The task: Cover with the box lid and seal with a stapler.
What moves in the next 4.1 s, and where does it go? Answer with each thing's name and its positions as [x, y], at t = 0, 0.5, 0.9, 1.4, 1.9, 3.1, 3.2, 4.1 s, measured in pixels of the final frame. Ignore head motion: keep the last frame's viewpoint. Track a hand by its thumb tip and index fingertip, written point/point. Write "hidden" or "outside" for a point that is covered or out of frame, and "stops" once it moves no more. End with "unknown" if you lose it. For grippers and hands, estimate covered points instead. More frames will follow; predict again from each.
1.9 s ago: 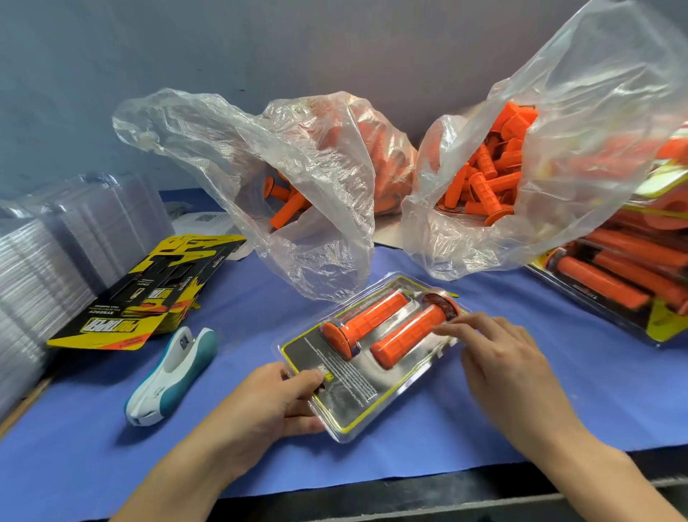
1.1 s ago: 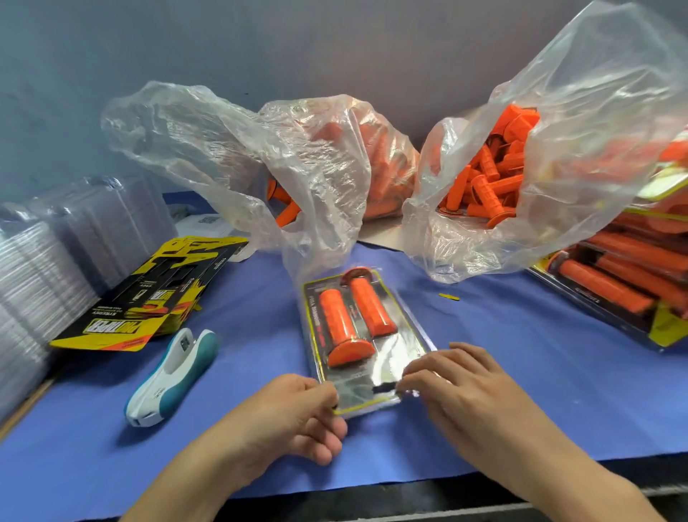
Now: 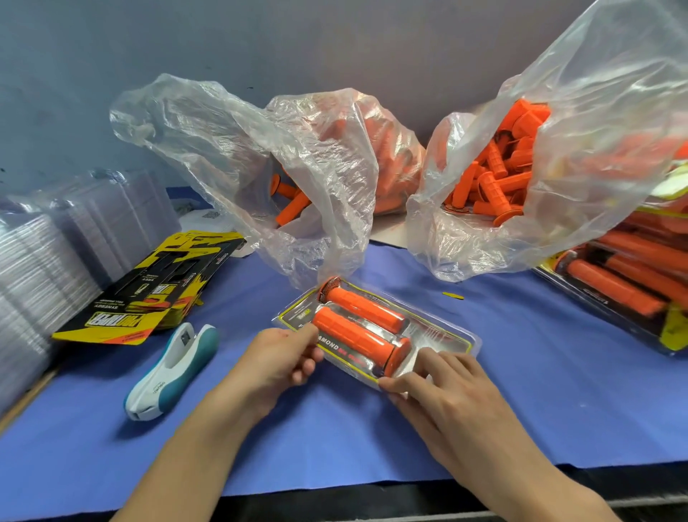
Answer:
clear blister pack with two orange grips: [374, 334] [369, 325] [373, 324] [385, 322] stops
teal and white stapler: [170, 371] [170, 371] [170, 371] [179, 353] [244, 386] [322, 388] [323, 387] [329, 403]
left hand: [316, 334]/[318, 346] [285, 330]/[289, 340] [286, 331]/[296, 356] [210, 350]/[159, 327] [270, 338]/[279, 367] [346, 330]/[364, 368] [347, 330]/[363, 370] [352, 338]/[366, 382]
right hand: [400, 387]/[392, 387] [417, 378]/[416, 371] [407, 367]/[395, 357] [397, 382]/[371, 359] [396, 374]/[370, 345] [386, 368]/[365, 354] [383, 368]/[363, 354] [372, 374]/[351, 327]

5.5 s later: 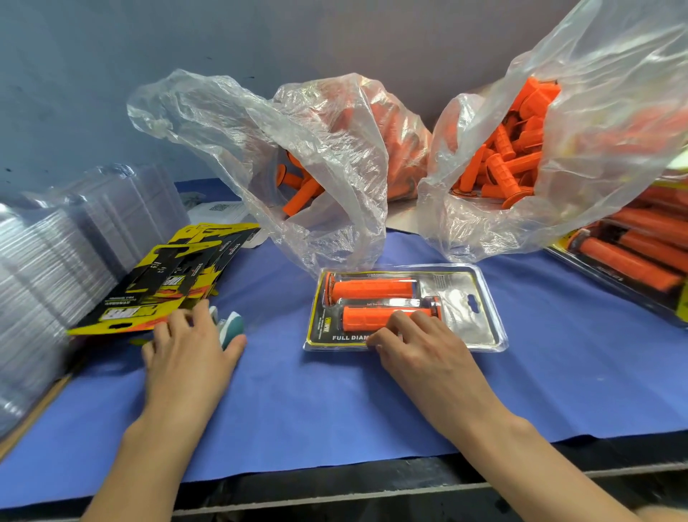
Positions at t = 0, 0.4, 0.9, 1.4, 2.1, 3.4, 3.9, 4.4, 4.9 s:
clear blister pack with two orange grips: [403, 307] [404, 309] [417, 319] [422, 327] [414, 325] [424, 307] [416, 311] [415, 313] [418, 323]
teal and white stapler: [220, 336] [195, 354] stops
left hand: [238, 335]/[201, 312] [323, 332]/[330, 334] [340, 351]/[349, 362] [335, 342]/[340, 351] [330, 329]/[345, 351] [384, 353]/[379, 349] [389, 357]/[382, 355] [392, 360]/[357, 360] [372, 375]/[353, 369]
right hand: [388, 347]/[382, 348] [391, 345]/[386, 352] [378, 363]/[374, 373] [360, 379]/[352, 383] [360, 388]/[352, 375] [410, 359]/[410, 359] [405, 362]/[407, 364] [403, 364]/[433, 366] [418, 384]/[466, 373]

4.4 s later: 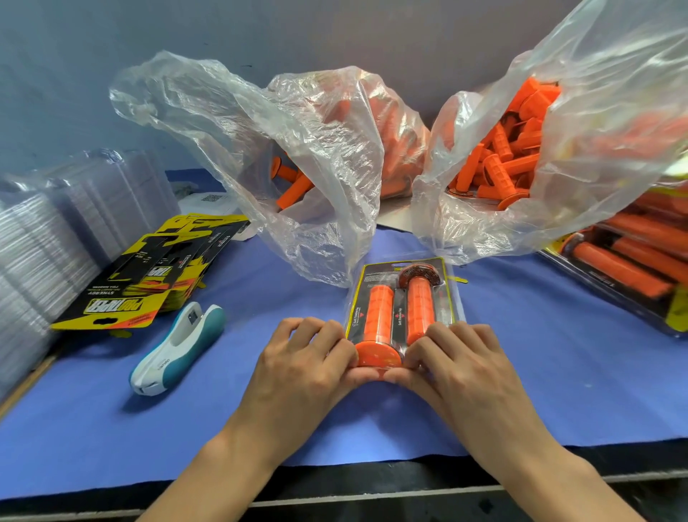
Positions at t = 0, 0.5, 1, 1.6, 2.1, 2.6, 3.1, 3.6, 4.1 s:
clear blister pack with two orange grips: [403, 313] [406, 323] [399, 331] [395, 338] [379, 322] [366, 342] [353, 359] [358, 364] [364, 368]
left hand: [378, 360]/[342, 359] [357, 375]/[339, 368] [344, 389]/[336, 375] [338, 346]/[347, 363] [321, 305]/[326, 338] [310, 289]/[321, 310] [296, 296]/[307, 327] [295, 315]/[309, 330] [291, 309]/[303, 327]
right hand: [389, 365]/[420, 367] [404, 386]/[453, 376] [438, 353]/[446, 358] [434, 312]/[435, 326] [430, 281]/[429, 299] [413, 296]/[406, 303] [409, 349]/[381, 337] [417, 351]/[386, 345] [417, 346]/[393, 343]

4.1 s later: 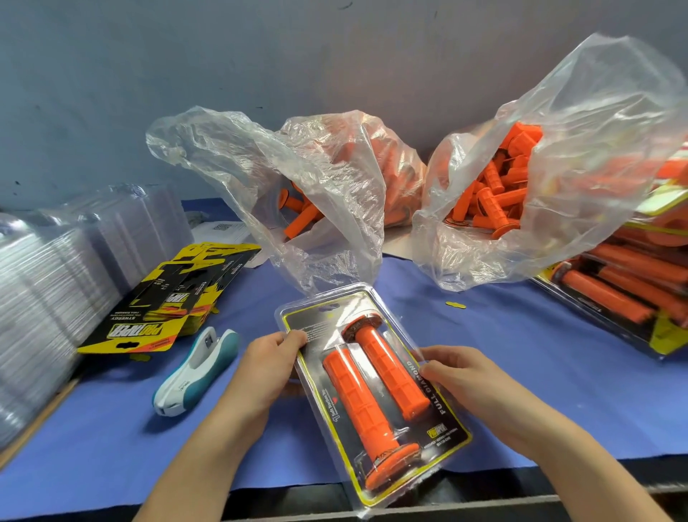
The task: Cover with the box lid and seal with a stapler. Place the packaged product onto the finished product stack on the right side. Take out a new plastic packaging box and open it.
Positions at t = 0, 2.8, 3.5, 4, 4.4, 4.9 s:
left hand: [302, 334]/[313, 351] [498, 268]/[513, 269] [32, 237]/[16, 218] outside outside outside
right hand: [420, 368]/[397, 365] [439, 272]/[425, 260] [271, 331]/[250, 325] outside outside outside

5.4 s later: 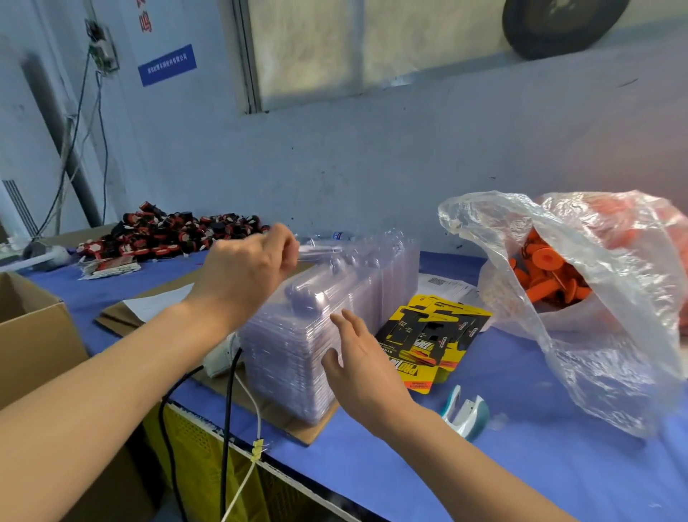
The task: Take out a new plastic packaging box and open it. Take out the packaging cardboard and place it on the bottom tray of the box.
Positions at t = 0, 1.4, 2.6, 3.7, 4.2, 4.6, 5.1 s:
empty clear plastic clamshell box: [328, 250] [479, 267] outside outside outside outside outside
left hand: [290, 240]/[275, 250] [316, 164]/[320, 177] [568, 395]/[561, 372] outside/[686, 471] outside [573, 377]/[574, 375] [403, 400]/[410, 354]
right hand: [328, 343]/[332, 304] outside outside outside/[673, 465] outside/[679, 468] outside/[680, 451] outside/[657, 431]

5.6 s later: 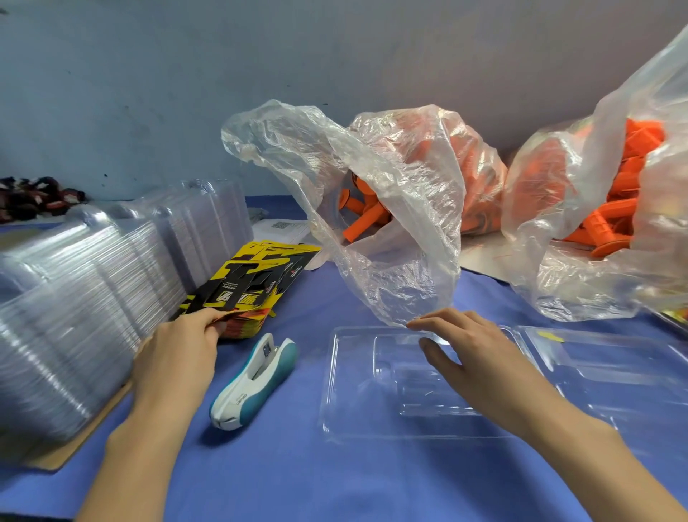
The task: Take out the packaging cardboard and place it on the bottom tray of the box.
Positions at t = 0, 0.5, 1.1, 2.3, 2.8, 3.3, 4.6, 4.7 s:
black and yellow cardboard insert: [220, 295] [227, 275] [199, 292] [209, 280] [230, 256] [276, 203] [451, 356] [449, 358]
left hand: [215, 320]/[227, 311] [240, 312]/[216, 326] [235, 320]/[234, 326] [173, 247]/[178, 264] unknown
right hand: [423, 344]/[405, 327] [392, 350]/[372, 333] [241, 314]/[250, 301] [257, 314]/[263, 311] [285, 333]/[265, 304] [408, 224]/[391, 219] [525, 315]/[513, 340] [525, 316]/[514, 344]

